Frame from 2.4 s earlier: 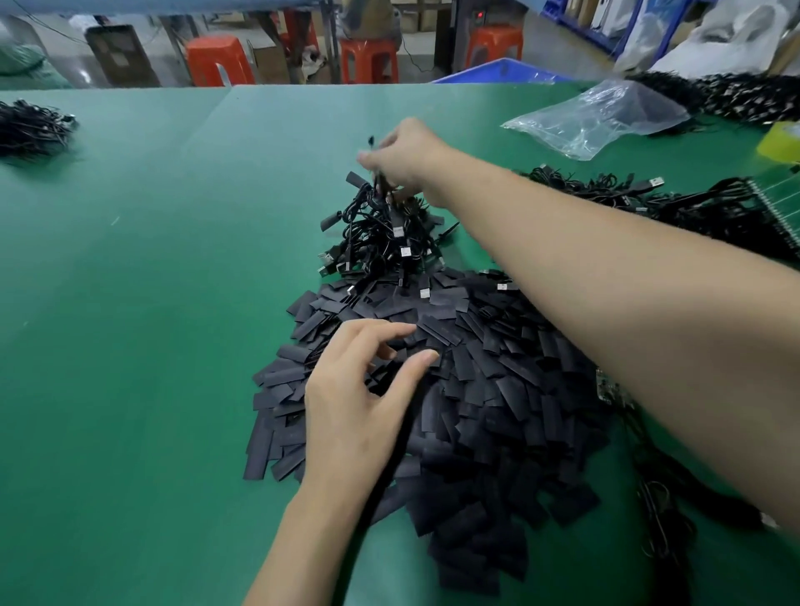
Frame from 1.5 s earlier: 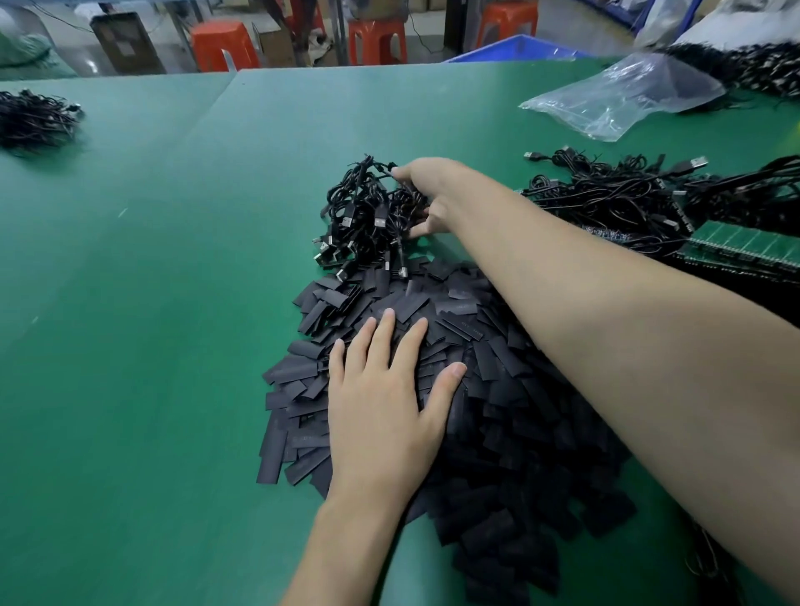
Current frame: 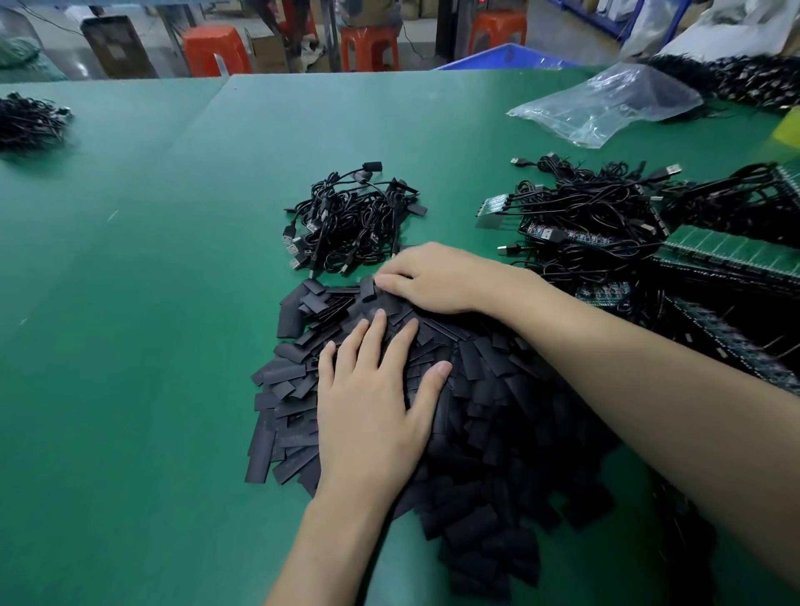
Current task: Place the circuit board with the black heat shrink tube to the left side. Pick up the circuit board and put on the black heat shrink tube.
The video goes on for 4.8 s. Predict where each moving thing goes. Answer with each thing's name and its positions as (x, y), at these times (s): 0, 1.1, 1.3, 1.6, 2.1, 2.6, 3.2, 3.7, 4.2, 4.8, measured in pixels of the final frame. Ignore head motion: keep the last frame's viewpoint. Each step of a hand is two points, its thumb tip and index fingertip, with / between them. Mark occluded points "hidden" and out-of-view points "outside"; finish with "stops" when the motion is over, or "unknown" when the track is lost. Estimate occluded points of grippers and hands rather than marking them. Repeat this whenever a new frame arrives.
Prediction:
small circuit board with black cable: (620, 384) (620, 384) (620, 384) (620, 384) (628, 379) (526, 385) (505, 397) (504, 391) (483, 364) (522, 324)
small circuit board with black cable: (633, 388) (633, 388) (633, 388) (633, 388) (648, 381) (543, 384) (523, 395) (688, 390) (674, 398) (674, 398)
small circuit board with black cable: (646, 392) (646, 392) (646, 392) (646, 392) (664, 383) (561, 381) (538, 393) (705, 389) (689, 396) (689, 396)
left hand: (439, 361)/(409, 325) (434, 361)/(408, 335) (437, 361)/(411, 325) (436, 351)/(411, 322) (452, 360)/(436, 333) (512, 386)/(520, 387) (517, 403)/(501, 405) (522, 409)/(488, 408) (490, 380)/(469, 376) (459, 327)/(461, 304)
right hand: (377, 275)/(383, 289) (333, 253)/(343, 266) (420, 239)/(419, 247) (559, 300)/(557, 303) (620, 385)/(646, 371) (521, 384)/(533, 382) (500, 404)/(497, 398) (669, 397)/(697, 403) (485, 394)/(463, 416) (517, 318)/(521, 370)

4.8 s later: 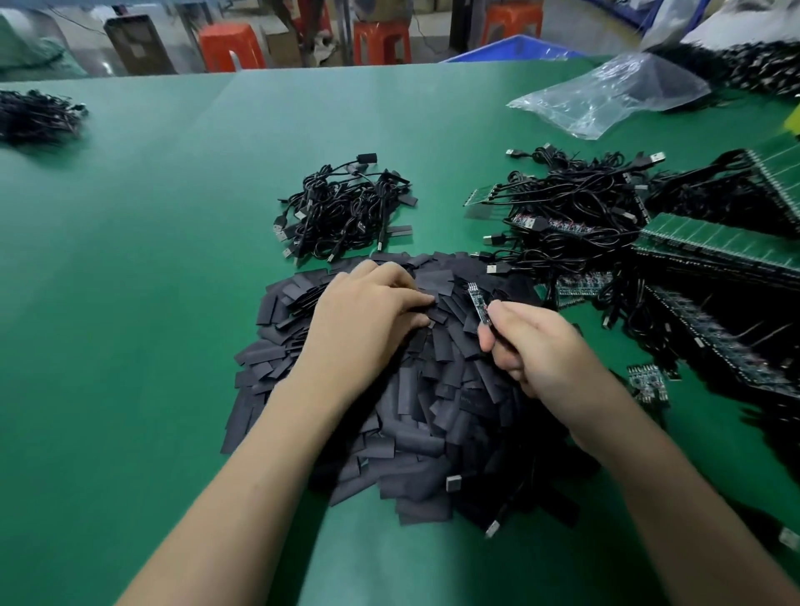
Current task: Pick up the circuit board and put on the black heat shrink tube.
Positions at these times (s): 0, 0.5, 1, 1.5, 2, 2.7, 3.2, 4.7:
small circuit board with black cable: (480, 305) (481, 310) (461, 318) (443, 354) (444, 388) (439, 373) (432, 373) (424, 367)
black heat shrink tube: hidden (447, 335) (409, 341) (409, 348) (422, 387) (420, 373) (419, 374) (409, 367)
left hand: (432, 312)/(437, 290) (445, 345)/(456, 325) (412, 349)/(414, 322) (411, 354)/(413, 332) (424, 392)/(433, 365) (426, 376)/(428, 354) (432, 380)/(436, 358) (427, 374)/(427, 352)
right hand: (484, 302)/(486, 353) (464, 333)/(470, 352) (474, 323)/(479, 374) (449, 360)/(488, 399) (444, 385)/(470, 415) (451, 370)/(463, 399) (450, 367)/(462, 390) (446, 368)/(448, 379)

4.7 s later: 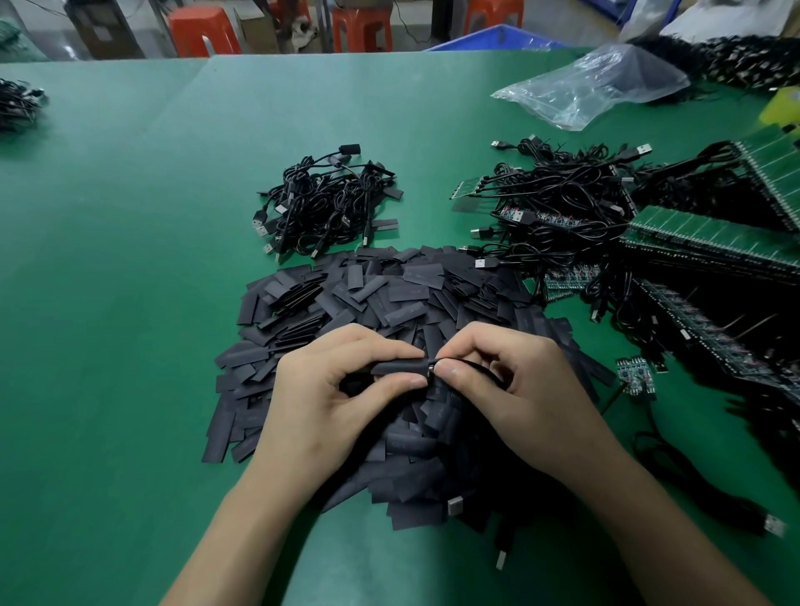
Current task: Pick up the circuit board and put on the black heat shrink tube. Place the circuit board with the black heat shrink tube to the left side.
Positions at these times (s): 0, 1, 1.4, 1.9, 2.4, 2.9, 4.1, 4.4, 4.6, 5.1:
small circuit board with black cable: (415, 367) (409, 363) (409, 334) (417, 336) (384, 329) (359, 121) hidden hidden hidden hidden
small circuit board with black cable: (628, 376) (628, 376) (628, 376) (628, 376) (628, 376) hidden (636, 375) (640, 381) (679, 362) (407, 362)
small circuit board with black cable: (642, 375) (642, 375) (642, 375) (642, 375) (642, 375) hidden hidden (661, 383) (721, 369) (421, 359)
black heat shrink tube: (400, 367) (401, 363) (405, 332) (415, 335) (382, 328) (356, 121) hidden hidden hidden hidden
left hand: (419, 374)/(418, 351) (415, 364)/(415, 344) (401, 344)/(380, 310) (405, 346)/(391, 316) (361, 325)/(365, 314) (383, 321)/(396, 301) (441, 367)/(462, 367) (442, 364)/(463, 369) (437, 361)/(466, 364) (417, 338)/(422, 344)
right hand: (438, 367)/(440, 379) (439, 357)/(435, 355) (444, 348)/(441, 350) (451, 344)/(448, 350) (425, 387)/(431, 384) (406, 130)/(392, 162) (631, 372)/(637, 346) (643, 369)/(643, 352) (660, 346)/(662, 328) (412, 349)/(428, 337)

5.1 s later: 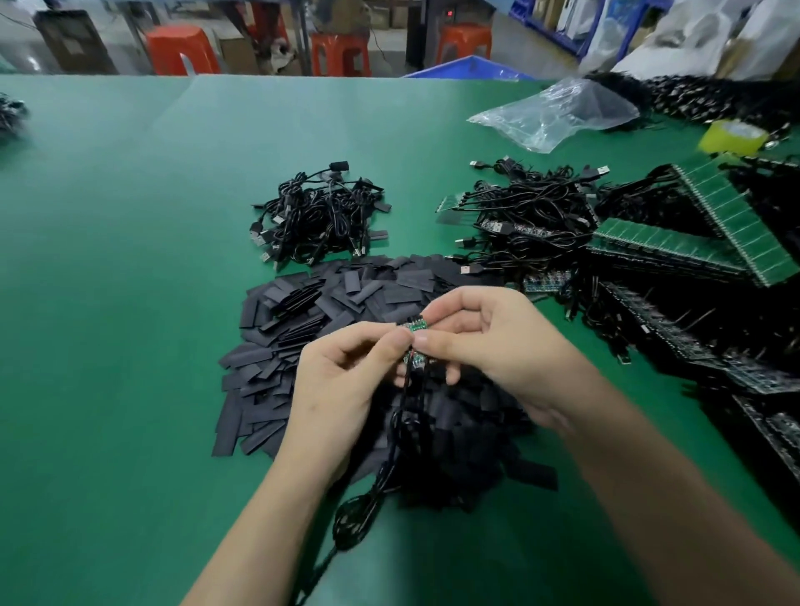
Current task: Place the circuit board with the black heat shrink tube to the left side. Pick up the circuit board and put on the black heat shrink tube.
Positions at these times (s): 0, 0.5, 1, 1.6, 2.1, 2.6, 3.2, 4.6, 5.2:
small circuit board with black cable: (412, 342) (407, 345) (407, 343) (389, 339) (391, 317) (427, 319) (421, 328) (444, 311) (432, 325)
small circuit board with black cable: (424, 340) (419, 348) (426, 344) (530, 327) hidden hidden hidden hidden hidden
black heat shrink tube: hidden hidden hidden hidden hidden hidden hidden (412, 350) (395, 333)
left hand: (414, 329)/(418, 336) (405, 346)/(411, 346) (416, 335)/(414, 346) (394, 332)/(389, 341) (366, 315)/(369, 323) (357, 338)/(336, 324) (343, 320)/(336, 332) (427, 360)/(418, 328) (399, 339)/(398, 318)
right hand: (409, 341)/(422, 330) (409, 347)/(415, 354) (418, 340)/(422, 357) (515, 325)/(527, 335) (394, 339)/(382, 374) (435, 330)/(438, 368) (429, 339)/(422, 372) (425, 346)/(428, 360) (437, 331)/(451, 377)

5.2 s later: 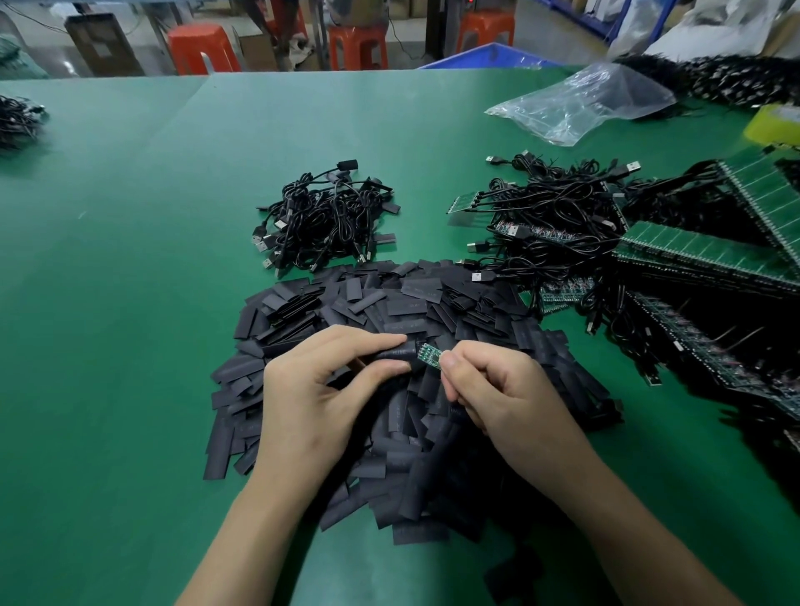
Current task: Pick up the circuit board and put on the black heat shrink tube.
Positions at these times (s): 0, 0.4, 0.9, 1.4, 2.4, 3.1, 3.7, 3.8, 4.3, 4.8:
small circuit board with black cable: (432, 356) (417, 382) (418, 384) (419, 395) (411, 393) (412, 356) (411, 363) (410, 362) (413, 381) (413, 388)
black heat shrink tube: (398, 354) (393, 375) (390, 381) (395, 394) (399, 393) (402, 351) (408, 359) (406, 359) (408, 381) (409, 387)
left hand: (401, 360)/(400, 337) (392, 380)/(396, 357) (398, 392)/(400, 366) (405, 404)/(406, 376) (417, 398)/(419, 375) (405, 366)/(385, 322) (390, 360)/(385, 327) (392, 358)/(386, 327) (416, 382)/(412, 349) (414, 388)/(413, 368)
right hand: (443, 354)/(458, 404) (429, 379)/(455, 424) (427, 386)/(454, 429) (430, 389)/(453, 435) (428, 391)/(434, 416) (436, 372)/(433, 400) (427, 378)/(429, 404) (430, 378)/(431, 403) (429, 384)/(439, 412) (434, 395)/(443, 417)

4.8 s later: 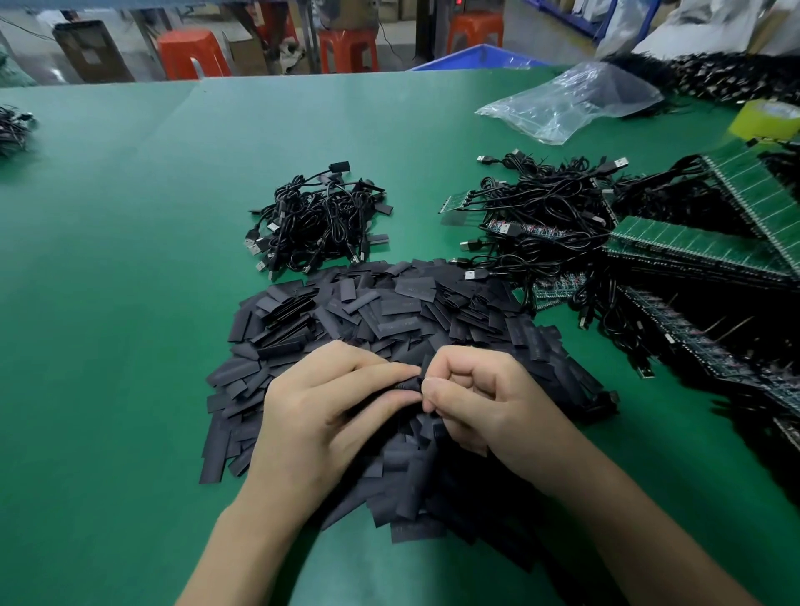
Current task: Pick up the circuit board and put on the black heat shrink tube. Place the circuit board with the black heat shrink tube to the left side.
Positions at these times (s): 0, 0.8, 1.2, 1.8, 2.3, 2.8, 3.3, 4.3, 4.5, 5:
small circuit board with black cable: (408, 385) (409, 386) (410, 392) (411, 404) (412, 398) (421, 387) (413, 358) hidden hidden hidden
small circuit board with black cable: (474, 356) (474, 356) (474, 356) (474, 356) (474, 356) (474, 356) (474, 356) (474, 356) (483, 366) (493, 371)
black heat shrink tube: (404, 385) (407, 389) (407, 394) (410, 405) (411, 399) (418, 388) (410, 358) hidden hidden hidden
left hand: (408, 386)/(407, 366) (409, 376)/(417, 378) (407, 382)/(414, 379) (420, 411)/(415, 400) (417, 401)/(408, 376) (408, 409)/(418, 379) (392, 366)/(389, 336) (361, 345)/(385, 334) (370, 355)/(388, 340) (444, 395)/(420, 382)
right hand: (429, 392)/(438, 413) (424, 383)/(439, 405) (428, 384)/(443, 407) (425, 388)/(429, 402) (424, 380)/(431, 397) (440, 362)/(450, 387) (442, 364)/(436, 370) (469, 310)/(480, 319) (482, 376)/(495, 371) (491, 377)/(511, 378)

